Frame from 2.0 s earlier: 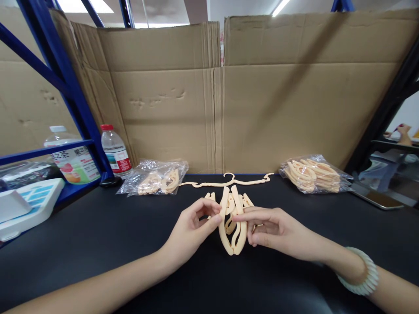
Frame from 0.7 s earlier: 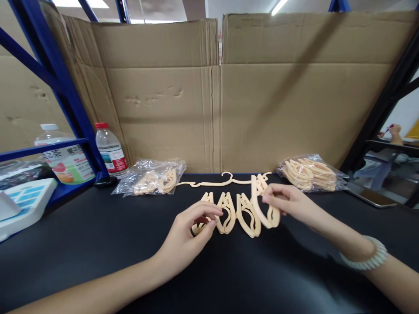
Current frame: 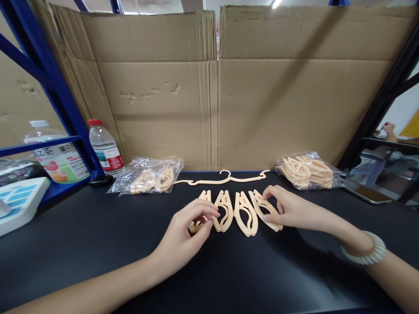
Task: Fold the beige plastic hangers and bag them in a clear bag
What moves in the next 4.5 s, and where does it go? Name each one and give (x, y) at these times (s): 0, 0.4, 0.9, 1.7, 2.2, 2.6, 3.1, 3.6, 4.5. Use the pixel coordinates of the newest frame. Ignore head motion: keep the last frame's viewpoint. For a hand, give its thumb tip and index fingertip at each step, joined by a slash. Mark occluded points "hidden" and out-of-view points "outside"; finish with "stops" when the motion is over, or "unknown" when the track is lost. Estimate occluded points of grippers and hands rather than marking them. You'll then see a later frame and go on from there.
beige folding hanger: (266, 210) (266, 210) (265, 210) (261, 207) stops
beige folding hanger: (226, 180) (226, 180) (226, 180) (226, 180) (226, 180) (226, 180) (226, 180) (225, 179) (232, 151)
left hand: (211, 220)/(220, 220) (212, 222)/(221, 225) (213, 222)/(222, 226) (223, 252)/(231, 221) (224, 252)/(228, 213) (224, 261)/(238, 250) (223, 266)/(234, 265) (223, 266)/(234, 267) (198, 203)/(196, 192)
right hand: (265, 217)/(264, 203) (267, 228)/(254, 200) (261, 219)/(255, 196) (250, 230)/(245, 197) (239, 234)/(233, 206) (261, 189)/(254, 185) (265, 189)/(259, 188) (257, 179)/(250, 176) (273, 172)/(271, 171)

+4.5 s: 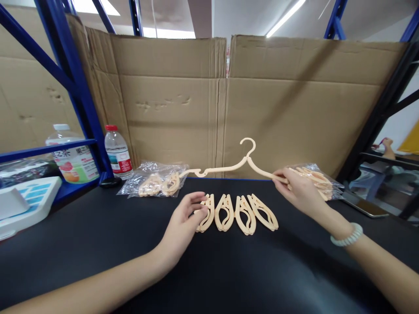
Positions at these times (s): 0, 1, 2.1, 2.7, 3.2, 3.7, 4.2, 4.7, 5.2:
beige folding hanger: (245, 162) (231, 187) (236, 231) (234, 230) (235, 233) (237, 242) (269, 205) (284, 207) (285, 211)
left hand: (208, 207)/(205, 196) (211, 205)/(207, 195) (219, 212)/(214, 208) (224, 219)/(226, 214) (227, 225)/(230, 226) (232, 230)/(238, 227) (226, 226)/(230, 214) (223, 228)/(230, 217) (223, 240)/(235, 228)
right hand: (277, 181)/(275, 181) (275, 193)/(268, 191) (261, 204)/(263, 196) (251, 244)/(234, 226) (252, 253)/(235, 229) (254, 251)/(232, 235) (267, 196)/(259, 196) (279, 208)/(273, 204) (274, 214)/(266, 196)

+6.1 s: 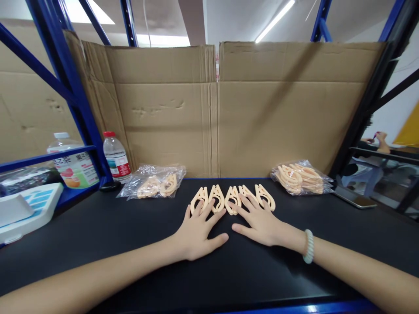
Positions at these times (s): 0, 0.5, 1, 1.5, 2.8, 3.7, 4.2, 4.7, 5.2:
beige folding hanger: (249, 199) (244, 191) (240, 185) stops
beige folding hanger: (265, 198) (258, 191) (253, 185) stops
beige folding hanger: (233, 201) (229, 192) (226, 186) stops
beige folding hanger: (216, 199) (213, 185) stops
beige folding hanger: (199, 201) (199, 186) stops
clear plastic bag: (149, 181) (149, 181) (149, 181) (148, 181) (228, 219) (237, 239) (233, 234) stops
left hand: (228, 236)/(225, 209) (223, 207)/(220, 191) (205, 203)/(213, 195) (179, 191)/(178, 182) (208, 226)/(218, 236) (226, 254)/(230, 245) (221, 240)/(227, 239) (221, 233)/(222, 237) (225, 242)/(226, 237)

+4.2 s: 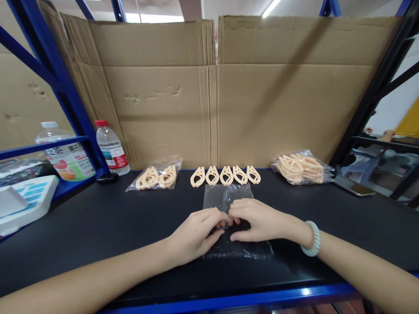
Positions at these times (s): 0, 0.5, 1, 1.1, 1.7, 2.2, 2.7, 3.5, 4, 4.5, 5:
beige folding hanger: (253, 175) (253, 175) (253, 175) (253, 175) (253, 175) (254, 174) (264, 177) (266, 203) (292, 262) (306, 252) (242, 239)
left hand: (222, 229)/(228, 228) (221, 222)/(222, 226) (226, 231)/(227, 226) (224, 229)/(224, 224) (220, 224)/(223, 225) (221, 224)/(224, 226) (222, 227)/(227, 234) (222, 232)/(235, 235) (229, 238)/(237, 233) stops
right hand: (233, 237)/(236, 229) (231, 228)/(234, 232) (230, 223)/(236, 227) (230, 223)/(236, 226) (242, 193)/(234, 186) (268, 183)/(246, 172) (269, 182)/(255, 176) (281, 216)/(266, 208) (336, 311)/(303, 282) (368, 310)/(334, 284) (247, 271)/(238, 257)

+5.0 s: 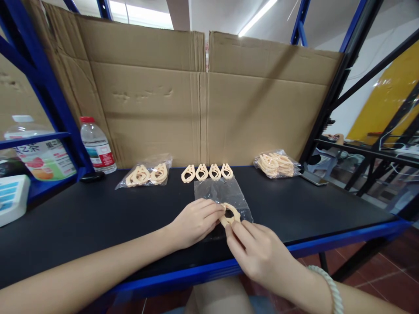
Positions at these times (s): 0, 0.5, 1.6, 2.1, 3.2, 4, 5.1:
beige folding hanger: (227, 172) (227, 172) (227, 172) (227, 172) (244, 181) (268, 199) (206, 199)
beige folding hanger: (230, 217) (230, 203) (227, 196) stops
left hand: (220, 220)/(227, 215) (220, 219)/(228, 214) (221, 221)/(227, 215) (221, 222)/(227, 217) (216, 219)/(228, 215) (217, 220)/(229, 214) (212, 220)/(228, 212)
right hand: (235, 239)/(227, 232) (237, 220)/(231, 220) (238, 214)/(226, 205) (232, 209)/(229, 208) (251, 184)/(246, 182) (277, 201)/(274, 199) (209, 245)/(208, 226)

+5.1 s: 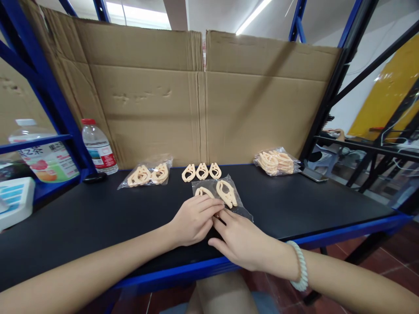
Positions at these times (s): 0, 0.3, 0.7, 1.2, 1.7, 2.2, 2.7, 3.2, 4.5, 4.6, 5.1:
beige folding hanger: (215, 171) (215, 171) (215, 171) (215, 171) (237, 178) (265, 200) (224, 192) stops
beige folding hanger: (202, 171) (202, 171) (202, 171) (202, 171) (202, 171) (202, 171) (202, 171) (202, 171) (221, 170) (228, 168) (233, 222)
right hand: (209, 242)/(208, 223) (202, 245)/(202, 215) (232, 193)/(242, 211) (219, 169)/(210, 169) (247, 180)/(242, 182) (276, 201)/(275, 199) (230, 209)/(227, 211) (227, 208)/(230, 201) (230, 166)/(227, 167) (236, 161)/(231, 162) (247, 236)/(244, 249)

